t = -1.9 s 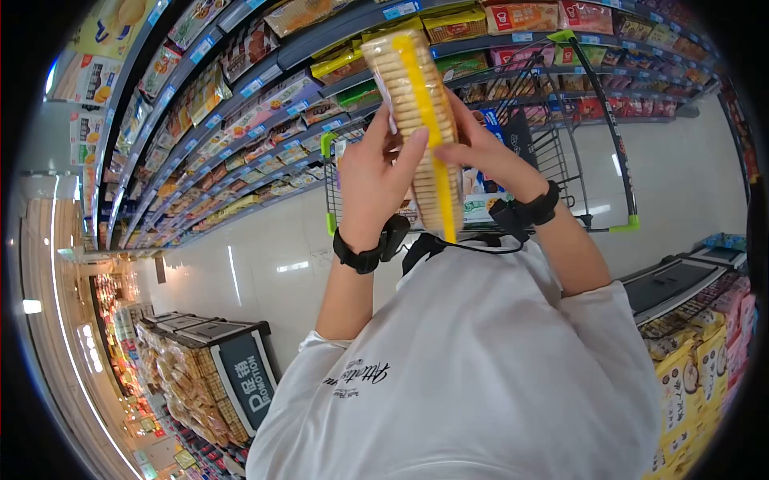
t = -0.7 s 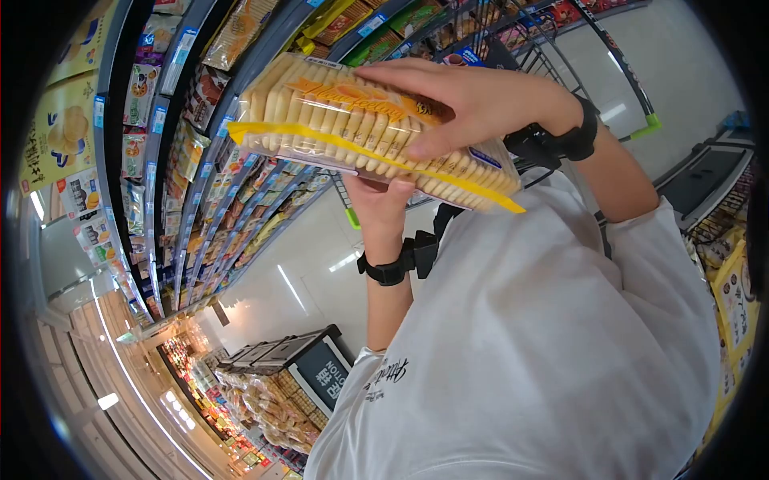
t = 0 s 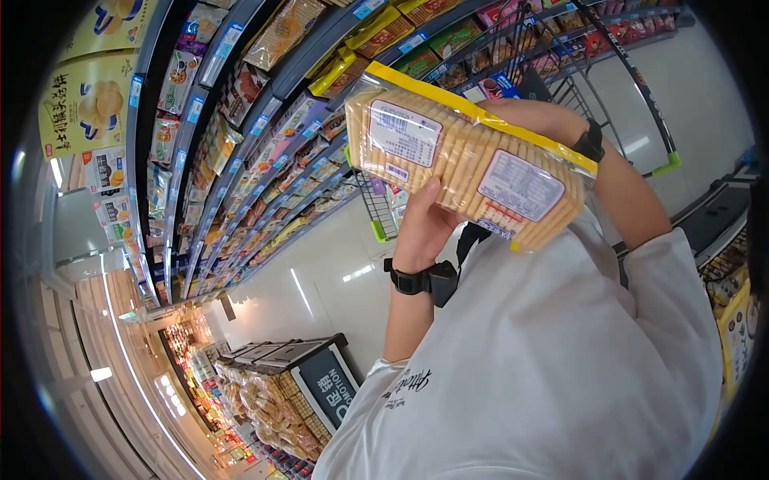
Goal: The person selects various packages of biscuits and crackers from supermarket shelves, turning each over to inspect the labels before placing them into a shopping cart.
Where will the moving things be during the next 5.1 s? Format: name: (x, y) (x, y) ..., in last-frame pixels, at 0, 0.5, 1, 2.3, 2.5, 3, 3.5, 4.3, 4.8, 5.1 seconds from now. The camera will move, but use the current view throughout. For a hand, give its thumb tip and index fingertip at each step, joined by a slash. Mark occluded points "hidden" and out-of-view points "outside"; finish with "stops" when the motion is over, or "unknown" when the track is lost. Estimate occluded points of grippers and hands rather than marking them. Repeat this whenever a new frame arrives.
golden biscuit pack with yellow trim: (466, 162) (442, 165) (422, 108) (365, 180) (350, 185) (315, 207) (314, 206) (305, 205) (313, 158) (325, 146)
left hand: (432, 179)/(449, 155) (419, 167)/(426, 152) (373, 206)/(387, 166) (319, 225)/(311, 201) (312, 223)/(307, 199) (293, 236)/(274, 205) (294, 219)/(294, 195) (281, 221)/(282, 199) (281, 201)/(294, 179) (295, 196)/(310, 177)
right hand: (471, 123)/(454, 129) (470, 133)/(455, 121) (480, 89)/(462, 70) (467, 94)/(454, 102) (450, 109)/(441, 102) (401, 155)/(408, 127) (363, 185)/(378, 155) (360, 163)/(371, 141) (335, 176)/(328, 165) (340, 175)/(332, 159)

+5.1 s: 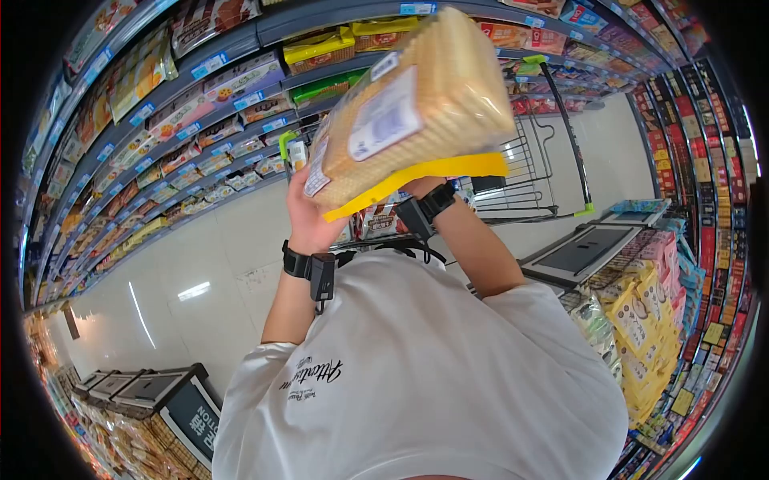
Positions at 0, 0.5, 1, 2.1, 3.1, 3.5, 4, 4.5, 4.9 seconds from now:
golden biscuit pack with yellow trim: (408, 118) (347, 164) (391, 142) (440, 176) stops
pale biscuit pack with yellow trim: hidden hidden hidden hidden outside outside (636, 104) (634, 140) (651, 146)
left hand: (305, 165)/(339, 147) (277, 178)/(321, 168) (316, 153)/(341, 146) (410, 183)/(402, 180) outside outside (537, 108)/(498, 70) (631, 155)/(586, 92) (619, 162)/(580, 100)
right hand: (370, 158)/(363, 136) (405, 161)/(394, 150) (463, 142)/(456, 126) (468, 172)/(467, 165) outside outside (608, 110)/(597, 88) (628, 140)/(614, 117) (634, 159)/(627, 130)

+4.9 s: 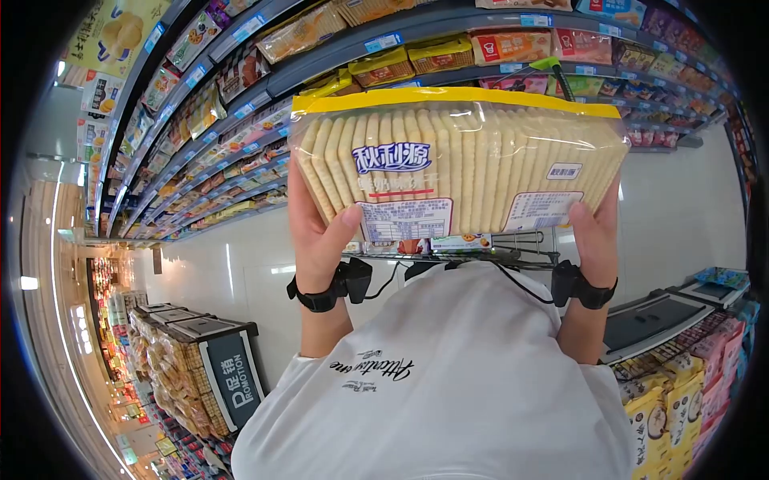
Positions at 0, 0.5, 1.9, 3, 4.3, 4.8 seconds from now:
pale biscuit pack with yellow trim: (457, 166) (445, 169) (396, 171) (385, 174) (389, 169) (421, 197)
left hand: (354, 207)/(308, 141) (353, 182)/(323, 133) (298, 239)/(306, 177) (339, 188)/(342, 156) (373, 197)/(334, 145) (389, 228)/(371, 167)
right hand: (573, 199)/(596, 145) (552, 187)/(560, 147) (499, 217)/(551, 111) (480, 208)/(480, 159) (462, 240)/(452, 189) (455, 201)/(453, 158)

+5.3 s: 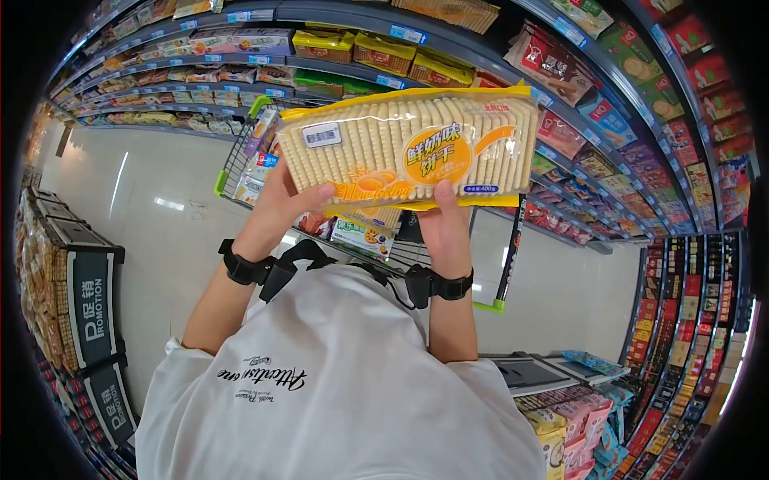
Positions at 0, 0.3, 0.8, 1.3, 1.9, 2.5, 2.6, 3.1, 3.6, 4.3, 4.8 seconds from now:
golden biscuit pack with yellow trim: (375, 218) (375, 218) (375, 218) (375, 218) (375, 218) (375, 218) (375, 218) (375, 218) (354, 217) (372, 198) (392, 198)
pale biscuit pack with yellow trim: (406, 150) (382, 159) (331, 144) (307, 161) (387, 130) (371, 174) (371, 169) (383, 153) (390, 156) stops
wire shopping cart with green corners: (367, 210) (367, 210) (367, 210) (367, 210) (367, 210) (367, 210) (367, 210) (367, 210) (367, 210) (367, 210) (360, 168)
left hand: (329, 186)/(322, 150) (276, 171)/(275, 137) (229, 149)/(233, 110) (224, 121)/(226, 86) (328, 104)/(334, 97) (347, 156)/(344, 152) (348, 151)/(345, 147) (359, 143)/(358, 139) (334, 185)/(323, 179) (351, 161)/(350, 157) (216, 154)/(211, 148)
right hand: (444, 182)/(444, 152) (418, 192)/(418, 167) (387, 182)/(399, 163) (352, 157)/(385, 134) (413, 148)/(419, 155) (404, 189)/(406, 183) (406, 185)/(408, 178) (409, 167)/(416, 161) (395, 213)/(396, 217) (403, 185)/(411, 182) (371, 258)/(377, 257)

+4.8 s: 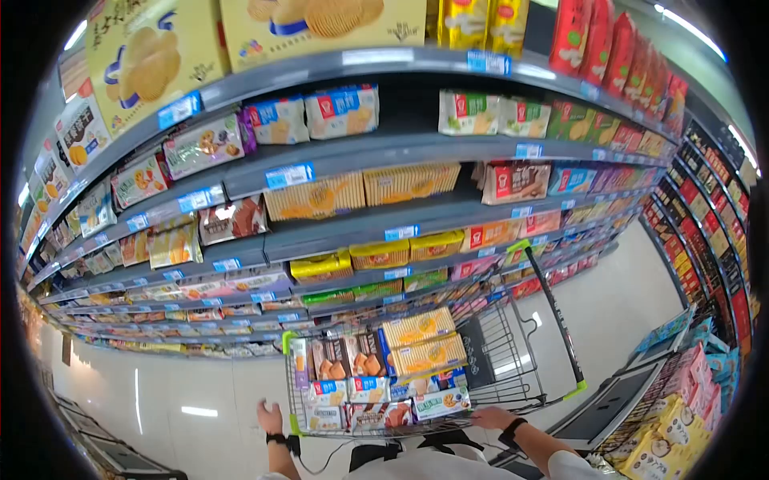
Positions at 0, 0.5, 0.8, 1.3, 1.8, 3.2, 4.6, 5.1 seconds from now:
wire shopping cart with green corners: (415, 360) (415, 366) (426, 367) (456, 358) (482, 356) (540, 336) stops
brown Garden chocolate wafer pack: (517, 184) (517, 184) (517, 184) (517, 184) (517, 184) (520, 182) (632, 271) (653, 275)
left hand: (278, 404)/(268, 399) (305, 427)/(295, 418) (314, 431)/(300, 423) (356, 443)/(326, 432) (390, 430)/(374, 430) (502, 190)/(484, 182) (632, 269)/(623, 266) (659, 270)/(647, 268)
right hand: (470, 423)/(472, 418) (490, 427)/(492, 419) (501, 423)/(501, 417) (538, 413)/(533, 406) (562, 398)/(560, 392) (554, 188)/(552, 177) (657, 255)/(649, 250) (677, 265)/(668, 261)

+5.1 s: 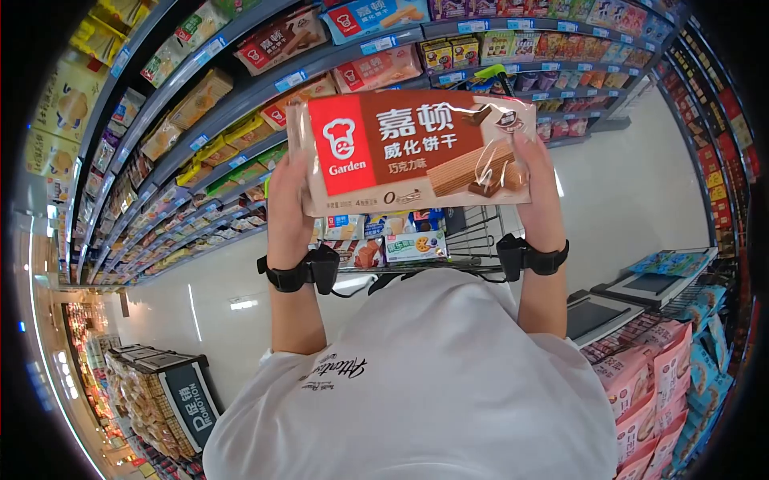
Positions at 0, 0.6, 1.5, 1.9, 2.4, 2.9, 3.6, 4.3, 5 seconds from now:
brown Garden chocolate wafer pack: (412, 151) (371, 149) (374, 161) (346, 170) (352, 144) (361, 154) (359, 194) (357, 211) (390, 169)
left hand: (292, 155)/(313, 145) (336, 184)/(344, 154) (327, 173)/(347, 150) (288, 222)/(308, 166) (325, 219)/(322, 168) (340, 197)/(337, 155) (317, 189)/(330, 168) (294, 186)/(321, 164) (386, 207)/(377, 169)
right hand: (524, 135)/(506, 121) (476, 160)/(483, 118) (463, 202)/(476, 145) (439, 214)/(441, 167) (453, 192)/(495, 116) (500, 148)/(499, 111) (473, 208)/(472, 159) (462, 219)/(448, 186) (452, 191)/(453, 150)

